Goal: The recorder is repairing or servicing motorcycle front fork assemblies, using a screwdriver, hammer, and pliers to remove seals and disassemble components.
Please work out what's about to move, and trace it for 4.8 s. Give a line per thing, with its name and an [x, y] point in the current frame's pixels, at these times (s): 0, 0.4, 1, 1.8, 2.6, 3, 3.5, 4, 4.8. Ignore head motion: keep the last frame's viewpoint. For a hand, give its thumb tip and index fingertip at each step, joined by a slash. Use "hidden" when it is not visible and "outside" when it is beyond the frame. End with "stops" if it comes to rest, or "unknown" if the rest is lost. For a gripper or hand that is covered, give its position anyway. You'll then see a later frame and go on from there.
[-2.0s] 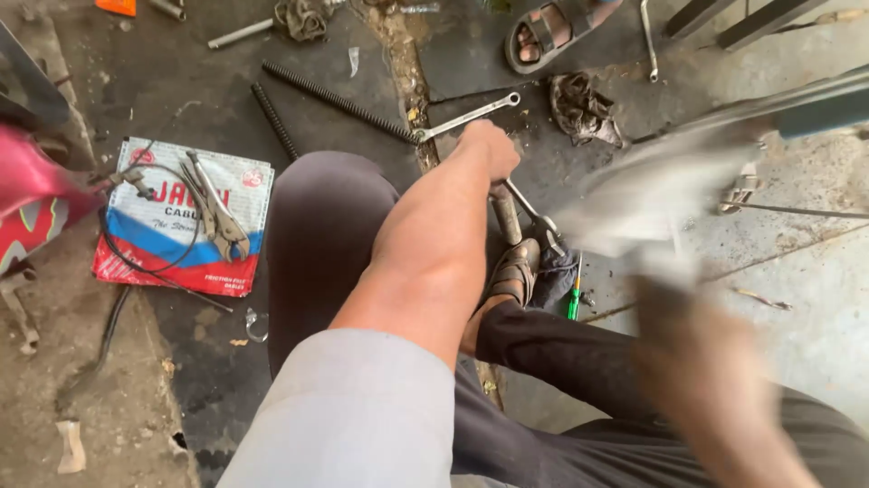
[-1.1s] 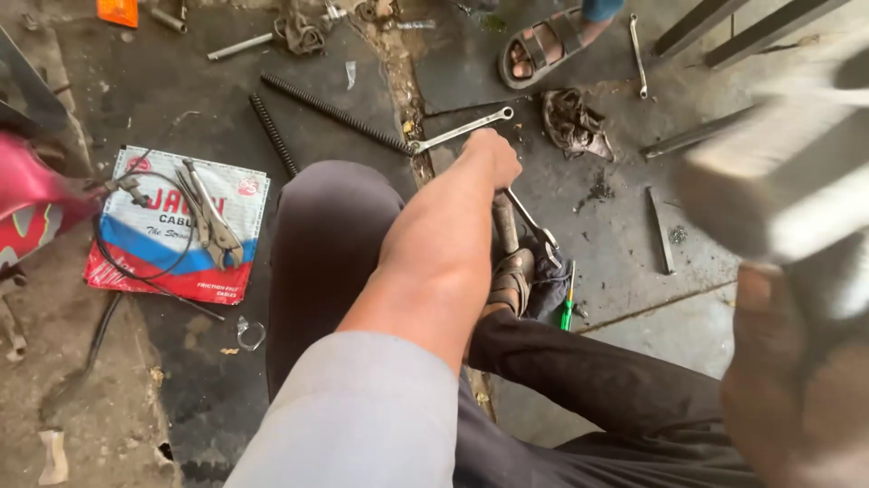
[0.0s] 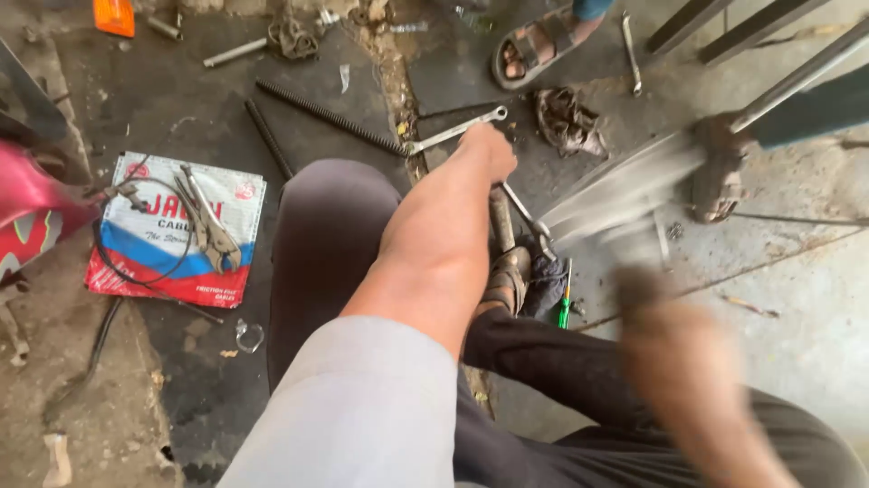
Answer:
steel hammer: [625, 224] [816, 207] [604, 245] [527, 271] [503, 323] [492, 346] stops
large open-ended spanner: [523, 214] [530, 221] [515, 207] [508, 200] [539, 286] [549, 288] [549, 268] [534, 279] [502, 365]
silver fork outer tube: [501, 217] [506, 222] [501, 216] hidden [506, 240] [513, 241] [530, 252] [534, 258] [565, 286]
left hand: [493, 180]/[491, 178] [498, 177]/[496, 175] [493, 179]/[490, 179] [473, 165]/[470, 162] [509, 229]/[518, 216] [523, 242]/[530, 226] [539, 253]/[551, 230] [539, 261]/[560, 242] [580, 298]/[609, 279]
right hand: [639, 314]/[648, 298] [718, 299]/[756, 261] [636, 324]/[657, 315] [564, 361]/[592, 344] [507, 329]/[511, 331] [509, 328]/[510, 312] [519, 287]/[510, 296] [508, 289]/[506, 289] [593, 259]/[541, 269]

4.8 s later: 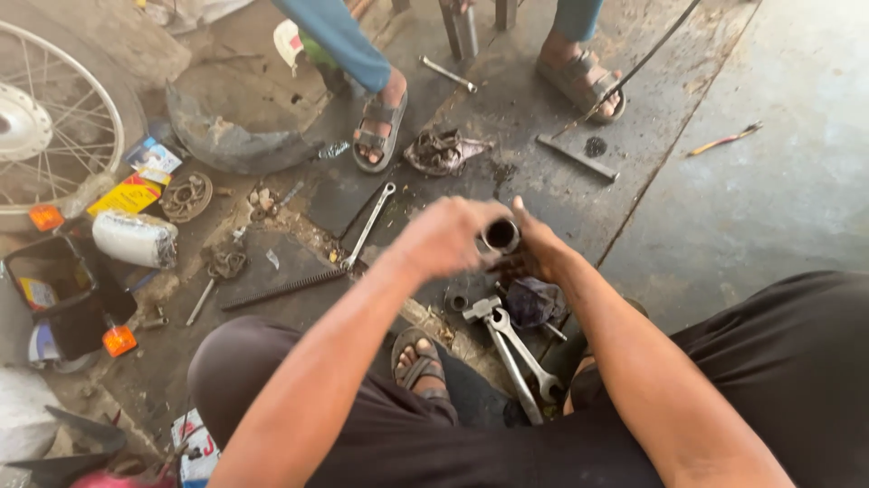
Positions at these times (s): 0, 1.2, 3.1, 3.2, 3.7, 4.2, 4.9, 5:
silver fork outer tube: [500, 247] [517, 192] [519, 195] [518, 208] [541, 173] [500, 182] [472, 179] [465, 185]
left hand: [495, 256]/[504, 222] [429, 258]/[400, 219] unknown
right hand: [513, 204]/[492, 243] [501, 204]/[515, 179] [515, 182]/[529, 169] [509, 204]/[525, 186] [586, 104]/[566, 118] [499, 145]/[482, 161] [471, 153]/[454, 167] [474, 157]/[457, 166]

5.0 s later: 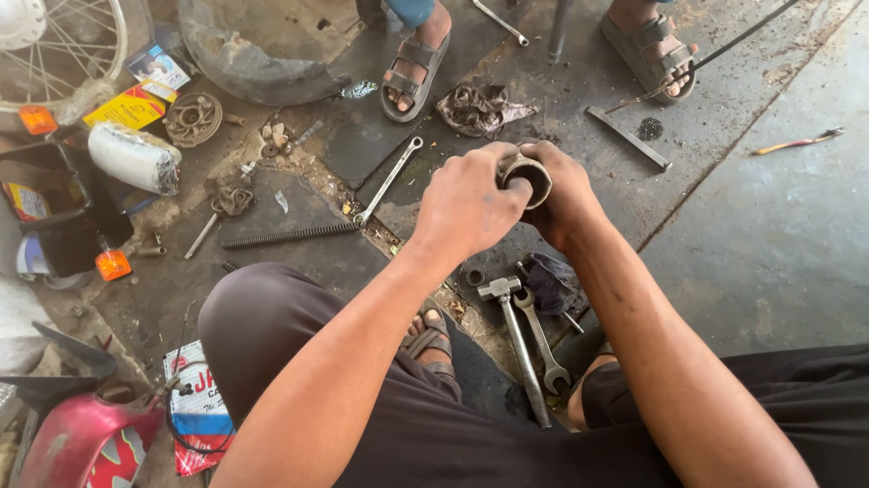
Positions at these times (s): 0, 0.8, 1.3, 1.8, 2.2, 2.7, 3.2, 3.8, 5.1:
silver fork outer tube: [520, 176] [462, 164] [439, 143] [413, 120] [379, 129] [367, 125] [371, 127] [366, 137] [366, 134]
green-handled screwdriver: [565, 268] [565, 268] [561, 277] [565, 190] [550, 187] [538, 214] [544, 210] [547, 204] [567, 220]
left hand: [529, 184]/[517, 152] [486, 147]/[481, 155] [429, 116]/[448, 120] [426, 88]/[431, 105] [400, 97]/[392, 118] [401, 106]/[382, 122] [395, 109]/[396, 117] [376, 97]/[390, 117] [382, 115]/[377, 116]
right hand: [530, 145]/[510, 153] [571, 153]/[559, 160] [558, 294]/[580, 278] [590, 221]/[598, 181] [610, 220]/[551, 178] [578, 239]/[515, 191] [573, 234]/[513, 193] [581, 237]/[516, 197] [579, 266]/[525, 212]

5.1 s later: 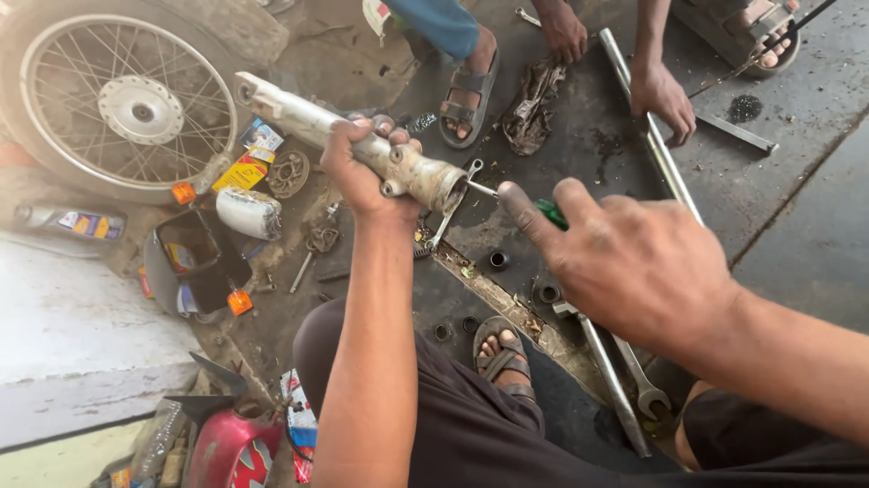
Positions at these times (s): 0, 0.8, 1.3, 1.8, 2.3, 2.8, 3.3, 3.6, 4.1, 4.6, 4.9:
silver fork outer tube: [353, 141] [351, 156] [352, 145] [348, 153] [348, 152] [340, 143] [316, 128] [352, 126] [338, 119] [392, 153] [403, 157]
green-handled screwdriver: [535, 205] [531, 197] [533, 211] [498, 245] [500, 244] [494, 255] [635, 84] [518, 204] [591, 92] [592, 180] [601, 191]
left hand: [363, 121]/[363, 122] [355, 125]/[360, 130] [315, 100]/[349, 123] [292, 113]/[336, 118] [279, 118]/[333, 120] [276, 106]/[331, 120] [286, 89]/[318, 103] [376, 89]/[375, 92] [337, 80]/[349, 82] [355, 114]/[376, 115] [370, 114]/[389, 111]
right hand: [572, 249]/[515, 197] [578, 228]/[503, 183] [578, 253]/[514, 202] [534, 271]/[488, 212] [542, 278]/[500, 215] [537, 284]/[489, 228] [656, 142]/[653, 93] [555, 223]/[558, 192] [574, 185]/[587, 166] [623, 213]/[607, 164] [641, 225]/[618, 173]

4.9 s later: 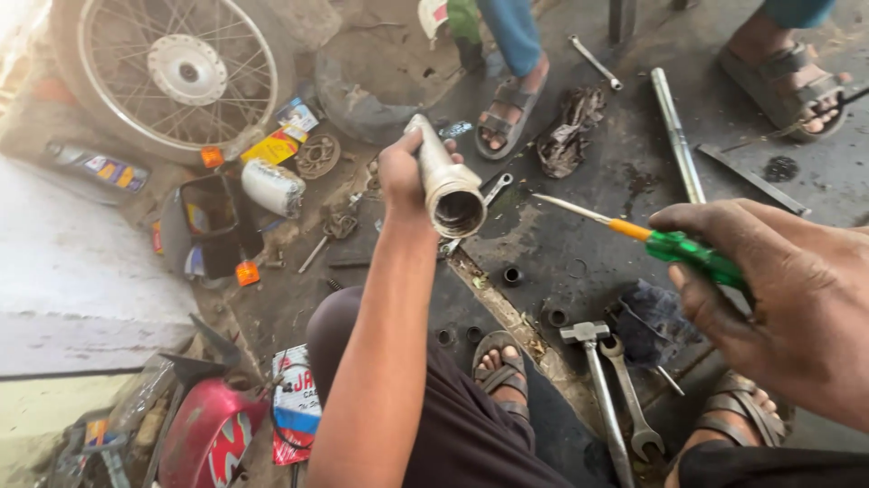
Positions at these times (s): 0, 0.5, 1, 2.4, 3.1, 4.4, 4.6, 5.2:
silver fork outer tube: [440, 174] [437, 174] [432, 158] [406, 150] [404, 152] [388, 148] stops
green-handled screwdriver: [638, 233] [573, 250] [556, 262] [554, 251] [542, 248] [530, 281] [533, 280] [543, 252]
left hand: [416, 129]/[432, 128] [411, 134]/[428, 131] [399, 112]/[414, 119] [391, 103]/[395, 111] [362, 112]/[393, 114] [358, 98]/[373, 105] [334, 99]/[372, 102] [347, 93]/[373, 105]
right hand: [675, 271]/[657, 218] [630, 310]/[609, 253] [595, 324]/[582, 254] [587, 328]/[576, 249] [603, 306]/[567, 245] [571, 317]/[556, 254] [569, 312]/[555, 248] [563, 306]/[556, 244]

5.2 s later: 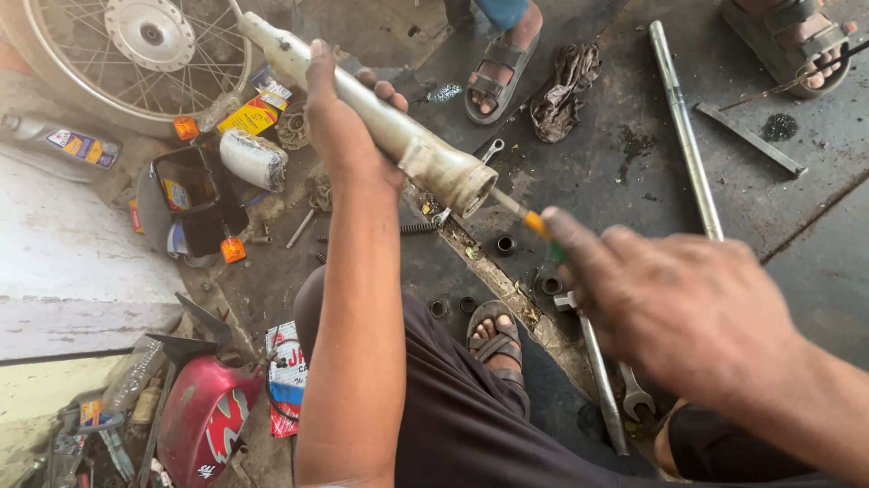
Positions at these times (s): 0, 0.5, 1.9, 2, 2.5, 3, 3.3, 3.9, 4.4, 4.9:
silver fork outer tube: [369, 113] [372, 122] [371, 113] [369, 108] [365, 109] [363, 113] [380, 89] [470, 94] [472, 140] [475, 148]
green-handled screwdriver: [538, 225] [526, 248] [548, 229] [548, 235] [542, 247] [540, 251] [782, 22] [590, 150] [559, 183] [630, 124]
left hand: [314, 47]/[346, 62] [313, 62]/[346, 73] [288, 57]/[340, 62] [288, 55]/[341, 61] [287, 60]/[338, 58] [279, 56]/[340, 50] [343, 16]/[353, 27] [506, 62]/[500, 66] [474, 76]/[463, 123] [399, 71]/[422, 85]
right hand: [560, 283]/[551, 216] [561, 294]/[546, 219] [613, 301]/[581, 229] [617, 303]/[582, 233] [570, 296]/[557, 227] [572, 288]/[565, 250] [750, 136]/[757, 148] [642, 200]/[639, 160] [606, 247]/[609, 208] [671, 185]/[681, 144]

